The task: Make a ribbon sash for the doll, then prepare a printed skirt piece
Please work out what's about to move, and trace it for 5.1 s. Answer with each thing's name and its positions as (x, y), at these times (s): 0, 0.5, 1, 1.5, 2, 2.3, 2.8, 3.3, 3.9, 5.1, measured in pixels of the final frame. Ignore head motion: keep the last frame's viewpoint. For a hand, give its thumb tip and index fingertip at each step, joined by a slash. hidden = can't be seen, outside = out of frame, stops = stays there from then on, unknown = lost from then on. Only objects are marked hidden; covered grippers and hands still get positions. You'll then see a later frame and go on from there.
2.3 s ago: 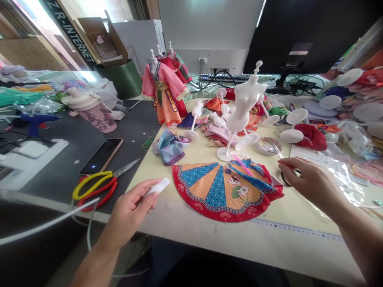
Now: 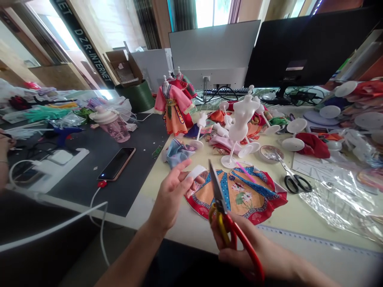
scissors with red and yellow handles: (226, 219) (237, 189) (247, 188) (259, 209) (261, 229) (259, 229) (257, 227) stops
roll of white tape: (195, 179) (208, 201) (208, 202) (195, 196) (190, 195) (189, 195) (190, 195) stops
left hand: (194, 176)/(190, 160) (214, 207)/(216, 183) (214, 204)/(215, 196) (200, 192)/(200, 194) (197, 191)/(196, 194) (196, 192)/(195, 195) (197, 195)/(197, 196) (200, 198)/(200, 201) (202, 200)/(202, 202) (201, 202)/(202, 203)
right hand: (222, 256)/(219, 237) (221, 198)/(228, 189) (228, 198)/(234, 190) (256, 229)/(250, 214) (270, 264)/(272, 253) (263, 260)/(271, 248) (259, 257)/(268, 244) (257, 257)/(264, 242) (257, 257)/(266, 246) (259, 254)/(270, 249)

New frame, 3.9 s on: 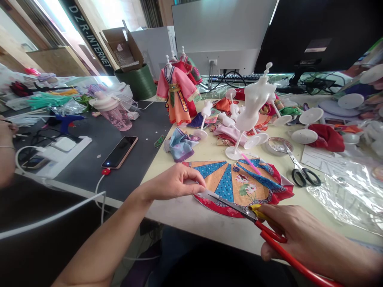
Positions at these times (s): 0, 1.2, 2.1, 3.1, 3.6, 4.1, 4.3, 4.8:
scissors with red and yellow handles: (257, 219) (260, 221) (265, 218) (262, 218) (265, 213) (261, 219) stops
roll of white tape: (194, 187) (194, 188) (203, 180) (205, 184) (205, 182) (208, 181) stops
left hand: (205, 191)/(205, 193) (204, 192)/(205, 193) (209, 178)/(208, 181) stops
right hand: (260, 247)/(270, 237) (262, 244)/(273, 240) (266, 241)/(276, 233) (255, 238)/(271, 228) (254, 229)/(273, 224) (256, 234)/(275, 233) (253, 232)/(273, 232) (252, 231)/(272, 232)

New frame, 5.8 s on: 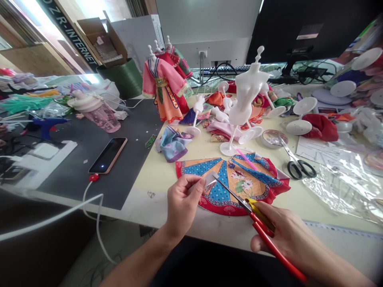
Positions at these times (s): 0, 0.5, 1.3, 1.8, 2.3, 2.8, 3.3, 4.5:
scissors with red and yellow handles: (256, 216) (255, 216) (255, 216) (254, 216) (254, 216) (266, 208) (254, 203) (244, 208)
roll of white tape: (202, 183) (201, 183) (202, 183) (202, 183) (202, 183) (160, 172) (147, 174) (144, 171)
left hand: (204, 180)/(203, 183) (203, 179)/(202, 182) (203, 181)/(202, 183) (204, 180)/(203, 184) (203, 180)/(202, 183) (164, 172)/(154, 153) (160, 174)/(160, 161) (175, 160)/(175, 157)
right hand: (250, 234)/(270, 228) (252, 237)/(270, 228) (255, 235)/(268, 230) (253, 234)/(269, 231) (255, 228)/(261, 232) (259, 219)/(273, 220) (247, 215)/(258, 206) (242, 220)/(252, 205)

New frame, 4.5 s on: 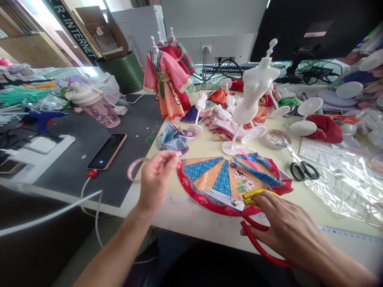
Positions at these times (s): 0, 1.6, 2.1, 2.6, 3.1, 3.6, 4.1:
scissors with red and yellow handles: (247, 209) (134, 165) (142, 163) stops
thin pink craft tool: (249, 159) (249, 159) (252, 157) (258, 156) (242, 168) (238, 171) (235, 170)
left hand: (177, 158)/(177, 155) (142, 149)/(132, 136) (152, 151)/(136, 133) (163, 146)/(159, 139) (215, 157)/(215, 158) (216, 160)/(215, 160) (217, 162)/(217, 163)
right hand: (244, 221)/(255, 206) (239, 171)/(239, 170) (247, 157)/(254, 163) (258, 157)/(261, 161) (244, 171)/(242, 171) (241, 176)/(238, 173) (241, 176)/(237, 173)

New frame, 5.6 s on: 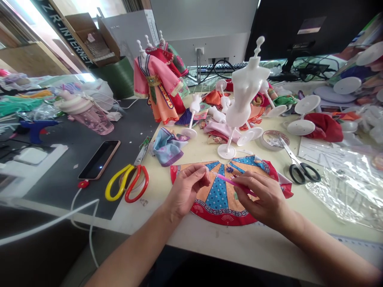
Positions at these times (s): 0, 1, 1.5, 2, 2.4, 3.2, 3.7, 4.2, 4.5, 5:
thin pink craft tool: (231, 182) (229, 182) (229, 181) (229, 181) (230, 183) (235, 190) (233, 192) (230, 194) (228, 197) (227, 186)
left hand: (207, 168)/(209, 174) (210, 173)/(210, 177) (211, 175)/(211, 175) (212, 175)/(209, 176) (213, 178)/(213, 180) (215, 188)/(216, 194) (215, 188)/(215, 198) (215, 187)/(214, 198) (222, 194)/(218, 193) (215, 184)/(217, 182)
right hand: (238, 187)/(232, 184) (240, 188)/(231, 186) (240, 186)/(233, 183) (240, 188)/(235, 185) (240, 187)/(238, 185) (235, 192)/(238, 193) (230, 196)/(234, 198) (228, 197)/(232, 204) (233, 189)/(237, 209) (232, 189)/(235, 198)

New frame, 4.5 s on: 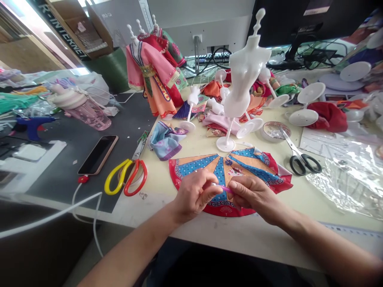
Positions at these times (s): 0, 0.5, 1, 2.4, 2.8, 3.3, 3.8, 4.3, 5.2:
thin pink craft tool: (225, 189) (224, 177) (224, 178) (226, 177) (299, 137) (311, 129) (301, 131) (270, 160) (254, 168)
left hand: (219, 186)/(216, 185) (212, 176)/(214, 175) (212, 178)/(216, 172) (213, 174)/(216, 180) (236, 168)/(237, 175) (277, 126)/(277, 129) (281, 124)/(284, 124) (242, 149)/(245, 148) (239, 159)/(240, 158)
right hand: (230, 181)/(235, 200) (229, 180)/(233, 190) (228, 182)/(233, 188) (231, 179)/(234, 186) (296, 141)/(298, 146) (311, 134)/(311, 140) (302, 134)/(301, 140) (265, 158)/(267, 159) (251, 167)/(253, 170)

